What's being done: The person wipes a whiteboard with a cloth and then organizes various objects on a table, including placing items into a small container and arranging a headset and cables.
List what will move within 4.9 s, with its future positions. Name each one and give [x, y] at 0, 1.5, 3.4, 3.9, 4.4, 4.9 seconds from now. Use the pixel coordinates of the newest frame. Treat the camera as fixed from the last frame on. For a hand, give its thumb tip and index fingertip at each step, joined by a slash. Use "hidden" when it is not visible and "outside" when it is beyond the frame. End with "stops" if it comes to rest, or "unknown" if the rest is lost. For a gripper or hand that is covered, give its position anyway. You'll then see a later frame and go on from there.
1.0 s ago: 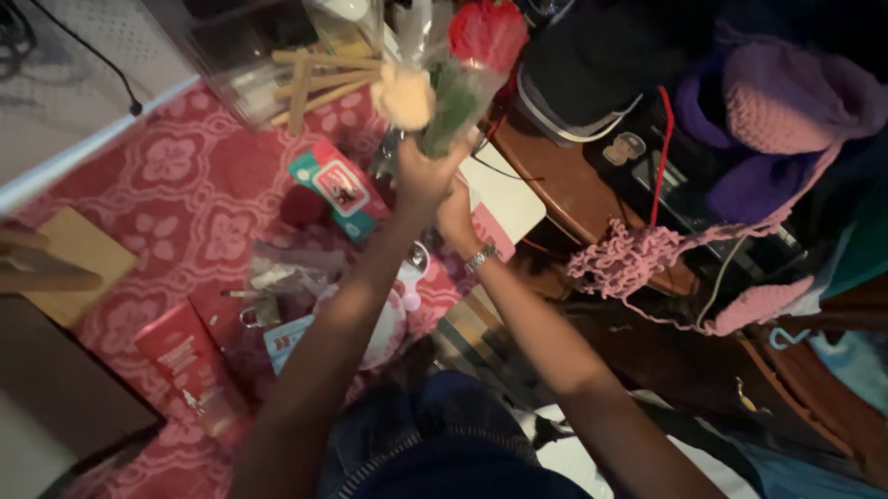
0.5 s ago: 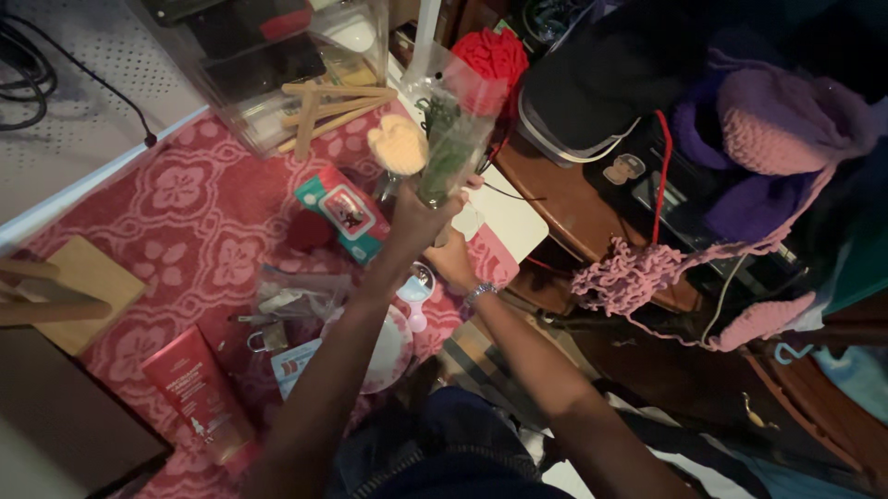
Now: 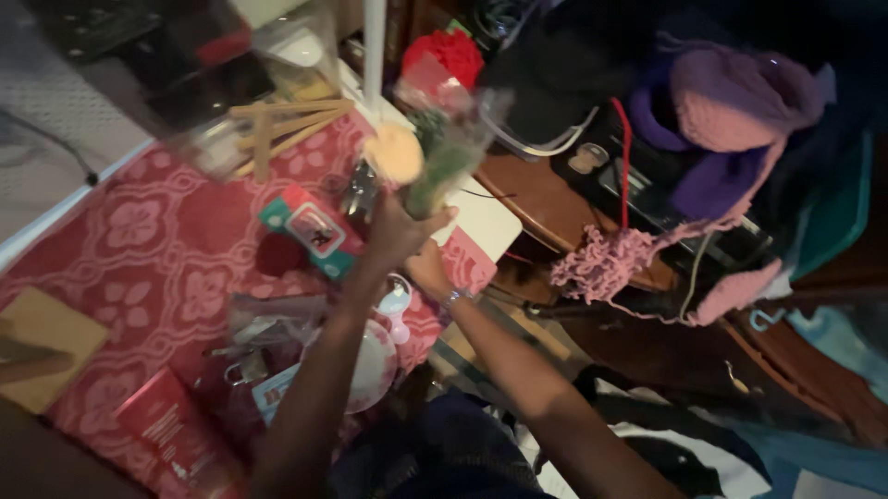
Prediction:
plastic-wrapped artificial rose bouquet: [433, 159] [749, 41] [556, 133] stops
teal and red wet wipes pack: [314, 231] [314, 231] [314, 231] [324, 218] [262, 242] [247, 247]
left hand: [451, 214]/[437, 203] [672, 108]/[671, 100] [262, 285]/[240, 275] [286, 269]/[241, 242] [254, 254]/[257, 253] [234, 260]/[234, 258]
right hand: [392, 248]/[396, 234] [664, 108]/[675, 103] [349, 269]/[348, 242] [341, 242]/[348, 239] [337, 225]/[334, 220] [272, 265]/[269, 259]

